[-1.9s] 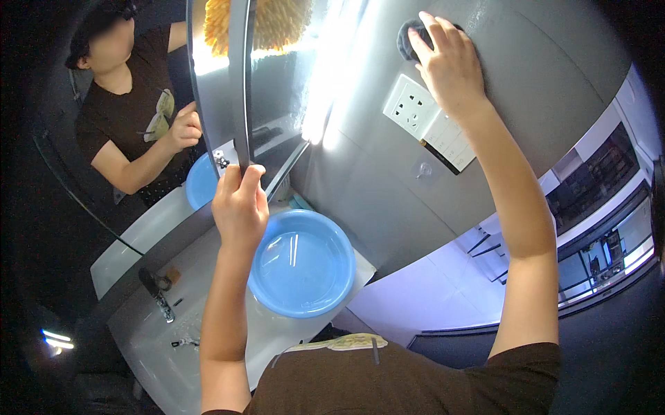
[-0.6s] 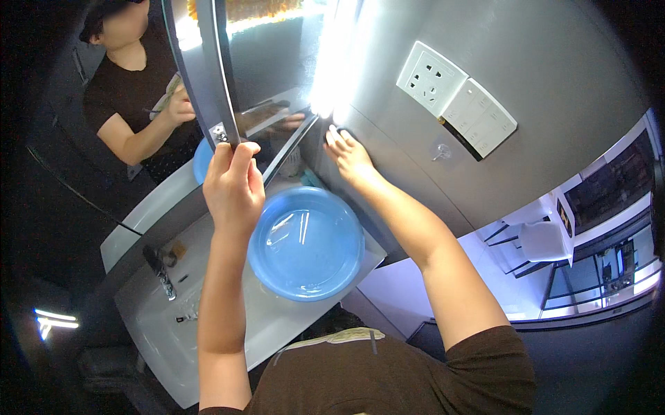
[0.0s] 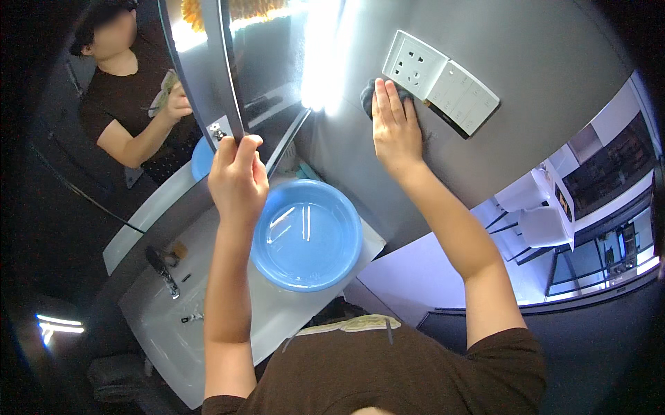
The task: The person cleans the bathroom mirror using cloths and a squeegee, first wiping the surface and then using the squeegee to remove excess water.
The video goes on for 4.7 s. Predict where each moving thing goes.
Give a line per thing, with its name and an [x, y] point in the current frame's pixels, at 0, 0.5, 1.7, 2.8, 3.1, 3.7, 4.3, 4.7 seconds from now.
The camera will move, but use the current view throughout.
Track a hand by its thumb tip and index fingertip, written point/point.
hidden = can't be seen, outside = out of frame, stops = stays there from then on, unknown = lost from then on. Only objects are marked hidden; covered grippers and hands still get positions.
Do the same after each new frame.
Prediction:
pink and dark gray cloth: [378, 100] [360, 141] [472, 168] hidden [457, 17] [517, 115] [523, 164] [540, 141]
framed glass cabinet door: [262, 62] [277, 57] outside outside outside outside outside outside
left hand: [253, 153]/[257, 140] [279, 162]/[286, 148] [378, 153]/[385, 142] [383, 158]/[390, 146] [384, 152]/[392, 139] [390, 149]/[399, 136] [394, 146]/[401, 135] [405, 157]/[410, 137]
right hand: [379, 119]/[378, 95] [365, 145]/[359, 127] [485, 154]/[484, 125] unknown

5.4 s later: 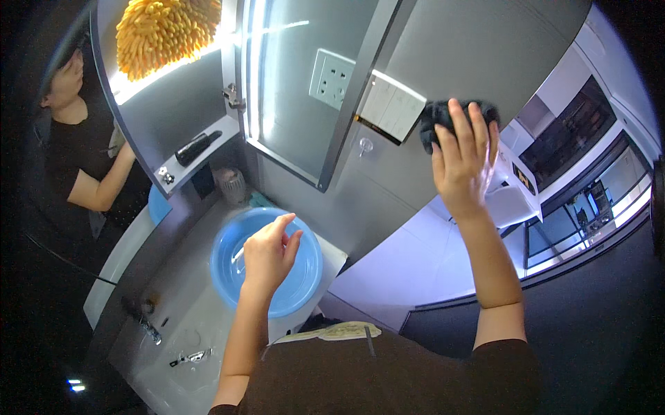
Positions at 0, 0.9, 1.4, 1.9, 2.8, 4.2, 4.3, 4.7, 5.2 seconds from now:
pink and dark gray cloth: [452, 122] [339, 222] [436, 134] outside hidden [341, 222] [341, 204] [322, 221] [343, 249]
left hand: [298, 231]/[293, 215] [263, 275]/[255, 260] [288, 259]/[283, 245] [317, 239]/[312, 222] [338, 244]/[336, 229] [283, 284]/[274, 276] [275, 288]/[264, 279] [240, 294]/[224, 280] [245, 303]/[230, 287]
right hand: [430, 143]/[438, 130] [341, 235]/[335, 222] [418, 159]/[421, 131] outside unknown

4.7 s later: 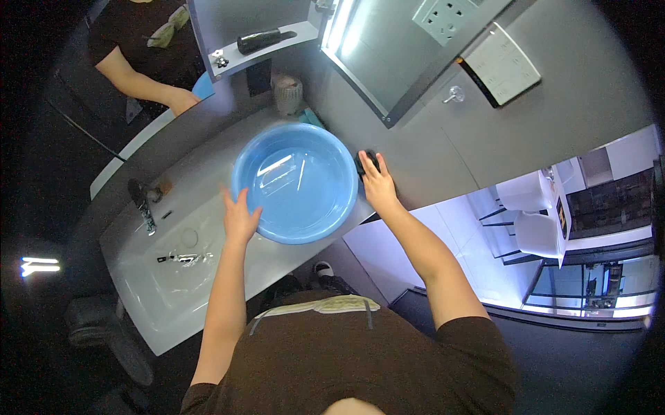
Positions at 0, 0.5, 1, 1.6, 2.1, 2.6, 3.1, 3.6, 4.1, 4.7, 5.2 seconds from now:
pink and dark gray cloth: [367, 162] [376, 198] [377, 175] [317, 80] [313, 75] [345, 132] [393, 202] [361, 140] [396, 136] [442, 216] [303, 192]
left hand: [255, 207]/[244, 187] [257, 217]/[247, 197] [256, 225]/[244, 205] [237, 229]/[212, 205] [222, 245]/[194, 226] [239, 223]/[222, 199] [263, 192]/[252, 163] [260, 192]/[247, 162] [274, 188]/[263, 156] [276, 191]/[267, 161] [264, 200]/[255, 179]
right hand: [367, 179]/[367, 164] [376, 210]/[379, 207] [360, 184]/[382, 172] [307, 84]/[326, 65] [308, 68]/[304, 70] [360, 138]/[349, 133] [389, 218]/[398, 203] [347, 150]/[367, 132] [384, 149]/[406, 128] [453, 216]/[474, 218] [316, 191]/[323, 178]

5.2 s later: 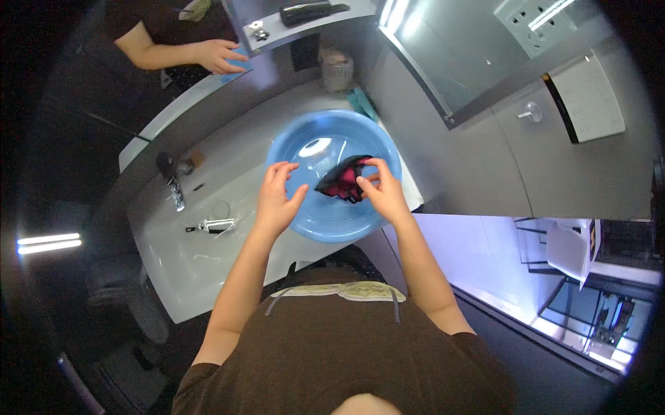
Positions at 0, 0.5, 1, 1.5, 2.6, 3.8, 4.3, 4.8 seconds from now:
pink and dark gray cloth: [346, 179] [326, 172] [327, 176] [320, 170] [314, 182] [324, 165] [327, 158] hidden
left hand: [304, 185]/[296, 162] [312, 183]/[311, 178] [315, 169]/[321, 173] [305, 158]/[310, 155] [302, 177]/[303, 177] [314, 150]/[325, 143] [333, 141]/[338, 153] [323, 134]/[345, 154]
right hand: [361, 181]/[369, 166] [331, 186]/[329, 173] [334, 180]/[326, 176] [308, 183]/[322, 170] [331, 194]/[327, 184] [319, 143]/[325, 129] [340, 149]/[313, 158] [334, 141]/[326, 157]

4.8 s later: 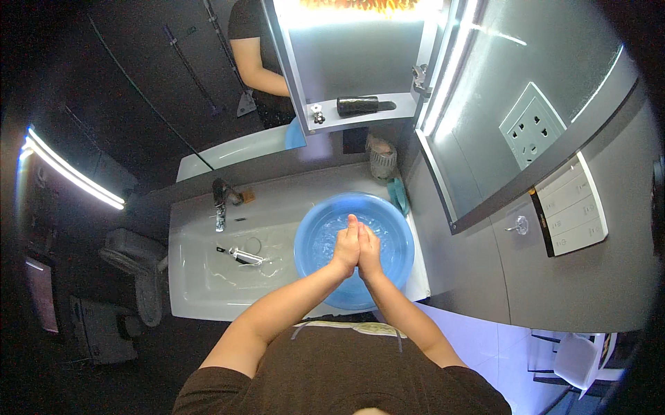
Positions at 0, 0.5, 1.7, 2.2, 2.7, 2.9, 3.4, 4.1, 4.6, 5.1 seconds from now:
pink and dark gray cloth: hidden hidden [355, 240] [332, 248] [304, 230] [305, 217] [280, 230] outside [260, 78] [271, 136]
left hand: [350, 214]/[365, 236] [350, 218]/[361, 237] [344, 259]/[344, 235] [325, 237]/[327, 227] [272, 203]/[292, 201] [283, 211]/[296, 210] [304, 220]/[301, 212] unknown
right hand: [359, 222]/[350, 234] [357, 225]/[351, 236] [350, 241]/[356, 238] [342, 252]/[338, 224] [332, 230]/[338, 209] [311, 231]/[314, 219] [278, 269]/[259, 258] [306, 248]/[307, 240] [312, 242]/[314, 241] [329, 248]/[331, 248]

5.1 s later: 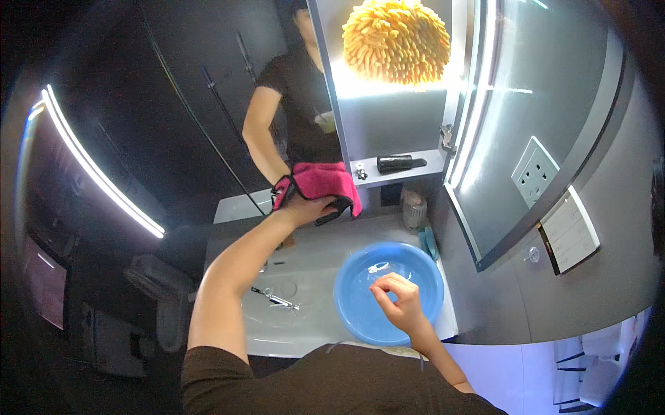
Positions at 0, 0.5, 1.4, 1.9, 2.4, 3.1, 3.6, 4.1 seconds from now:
pink and dark gray cloth: [320, 188] outside hidden [176, 7] [249, 122] [302, 199] [342, 269] [297, 264]
left hand: [332, 210]/[333, 195] outside unknown
right hand: [375, 288]/[377, 288] [361, 280]/[363, 280] [363, 273]/[365, 272] [357, 281]/[357, 282] [359, 300]/[363, 301] [391, 303]/[389, 304] [379, 295]/[376, 294] [297, 270]/[301, 239]

